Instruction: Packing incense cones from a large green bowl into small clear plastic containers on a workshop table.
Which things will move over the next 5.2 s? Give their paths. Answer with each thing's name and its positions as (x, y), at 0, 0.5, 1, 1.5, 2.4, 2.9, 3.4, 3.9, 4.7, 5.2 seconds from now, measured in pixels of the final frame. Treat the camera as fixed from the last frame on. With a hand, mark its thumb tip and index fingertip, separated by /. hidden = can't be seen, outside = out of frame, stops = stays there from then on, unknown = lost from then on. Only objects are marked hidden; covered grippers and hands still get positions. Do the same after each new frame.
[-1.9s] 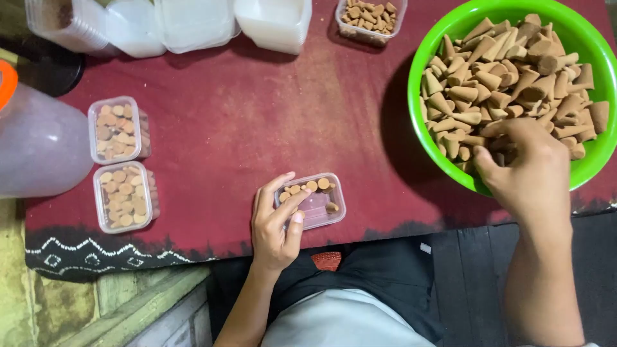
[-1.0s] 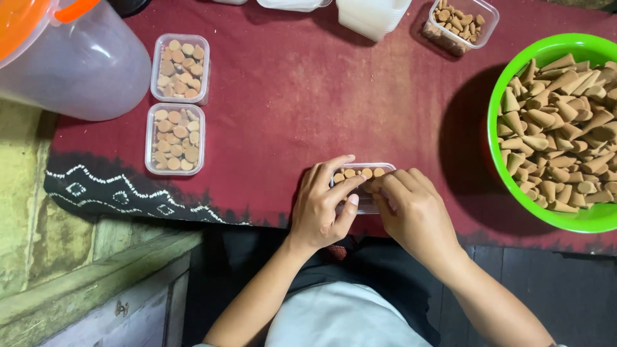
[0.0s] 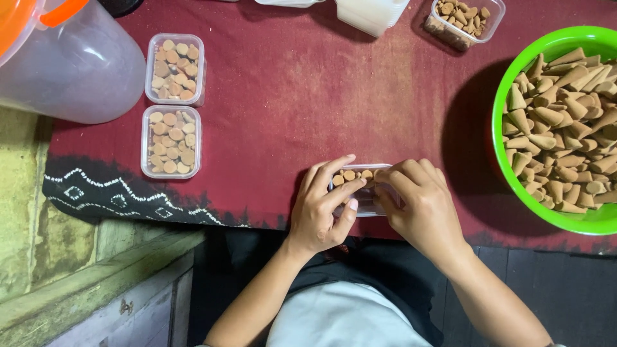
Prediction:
tan incense cone: hidden hidden hidden hidden hidden (597, 193) (535, 186) (410, 189) (407, 192) (381, 196)
left hand: (353, 200)/(366, 183) (337, 195)/(349, 169) (329, 197)/(337, 170) (443, 187)/(456, 160) (576, 191)/(592, 176) (537, 205)/(548, 190) (387, 182)/(393, 166) (324, 189)/(328, 178) (329, 188)/(335, 180) (326, 184)/(330, 175)
right hand: (380, 190)/(377, 182) (392, 187)/(396, 173) (407, 198)/(407, 175) (491, 199)/(492, 185) (588, 202)/(600, 182) (594, 196)/(605, 191) (537, 198)/(532, 160) (414, 188)/(414, 182) (404, 191)/(414, 184) (387, 196)/(386, 194)

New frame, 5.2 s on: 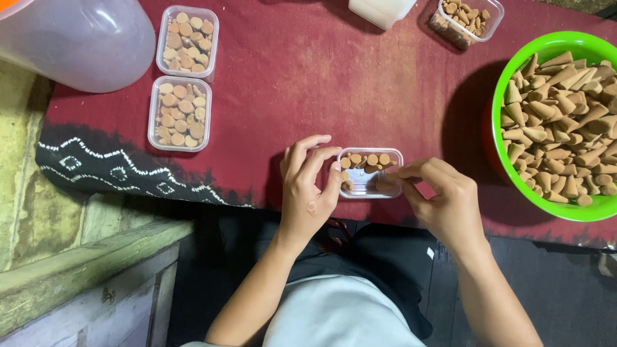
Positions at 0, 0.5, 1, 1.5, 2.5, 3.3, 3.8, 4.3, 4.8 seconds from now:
left hand: (336, 163)/(341, 154) (330, 161)/(335, 150) (332, 160)/(337, 149) (332, 159)/(336, 148) (332, 160)/(337, 149) (341, 159)/(346, 149) (356, 160)/(364, 148) (469, 157)/(478, 134) (538, 164)/(546, 146)
right hand: (393, 178)/(394, 174) (398, 179)/(394, 174) (397, 179)/(392, 176) (396, 178)/(393, 176) (393, 178)/(391, 176) (396, 178)/(393, 176) (398, 172)/(399, 168) (513, 162)/(518, 164) (582, 179)/(588, 178)

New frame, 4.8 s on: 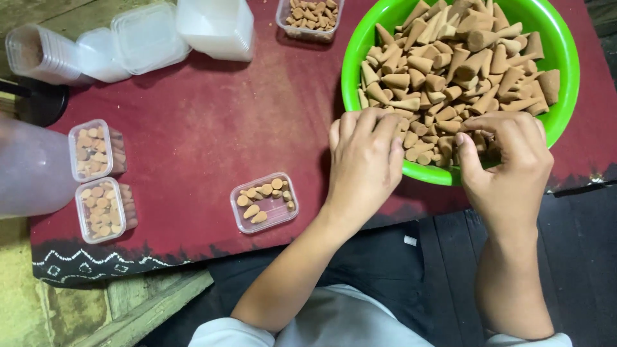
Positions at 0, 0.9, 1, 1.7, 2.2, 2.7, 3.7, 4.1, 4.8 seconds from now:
tan incense cone: hidden (457, 142) (449, 144) (326, 208) (283, 200) (280, 193) stops
left hand: (397, 140)/(400, 118) (415, 142)/(415, 134) (416, 146)/(412, 138) (257, 223)/(256, 216) (187, 229)/(186, 222) (215, 226)/(209, 215) (259, 218)/(263, 198) stops
right hand: (465, 132)/(470, 129) (458, 138)/(462, 137) (456, 144)/(458, 142) (318, 214)/(316, 202) (276, 207)/(272, 195) (277, 196)/(280, 191) (277, 193)/(279, 192) (278, 194)/(276, 193) (282, 196)/(272, 195)

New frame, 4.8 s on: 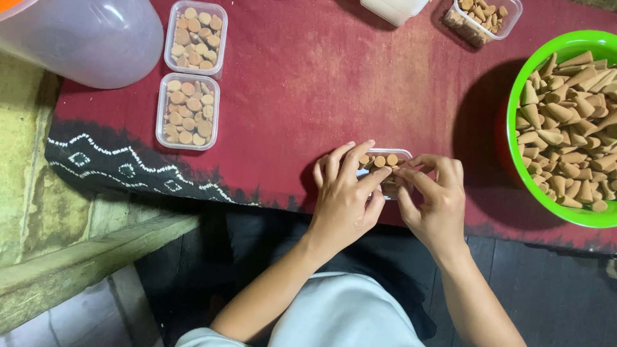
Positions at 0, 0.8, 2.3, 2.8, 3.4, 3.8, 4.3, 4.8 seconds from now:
left hand: (376, 189)/(388, 173) (367, 179)/(379, 161) (594, 190)/(616, 174) (598, 214)/outside (543, 229)/(562, 214) (431, 231)/(444, 218) (357, 207)/(363, 194) (345, 199)/(351, 186)
right hand: (402, 177)/(396, 172) (412, 180)/(410, 171) outside (604, 166)/outside (595, 172)/(605, 160) (616, 172)/(615, 168) (610, 185)/outside (427, 193)/(421, 191)

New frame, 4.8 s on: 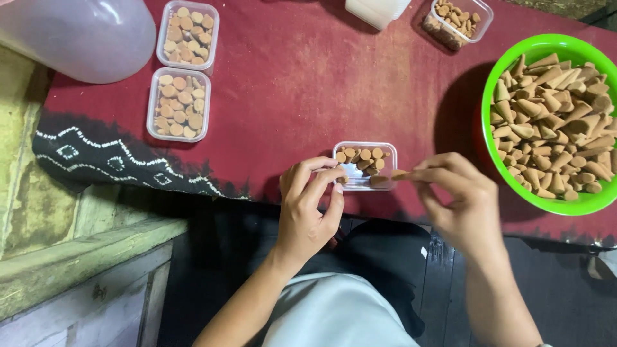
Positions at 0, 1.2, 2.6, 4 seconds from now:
tan incense cone: (400, 174) (361, 169) hidden (374, 172)
left hand: (338, 185)/(343, 173) (321, 178)/(328, 169) (403, 170)/(411, 155) (551, 190)/(568, 173)
right hand: (415, 180)/(409, 177) (363, 183)/(360, 182) (430, 179)/(435, 171) (562, 174)/(572, 168)

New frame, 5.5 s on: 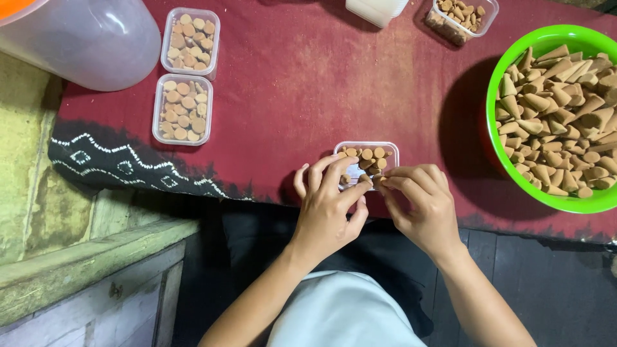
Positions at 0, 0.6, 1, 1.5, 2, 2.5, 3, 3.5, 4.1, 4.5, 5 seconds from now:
tan incense cone: hidden hidden hidden hidden hidden hidden hidden (546, 163) (462, 159) (368, 166) (354, 166)
left hand: (361, 199)/(367, 187) (360, 198)/(368, 186) (357, 195)/(366, 182) (356, 193)/(366, 182) (362, 179)/(373, 165) (456, 167)/(479, 151) (544, 175)/(556, 162) (544, 183)/(553, 170) (423, 168)/(434, 158) (320, 161)/(325, 150) (316, 161)/(321, 151)
right hand: (381, 186)/(383, 184) (379, 186)/(380, 186) (380, 187)/(382, 184) (380, 188)/(381, 186) (421, 177)/(422, 173) (505, 172)/(511, 167) (564, 167)/(566, 163) (546, 171)/(553, 166) (466, 163)/(469, 162) (376, 171)/(373, 166) (365, 170)/(361, 168)

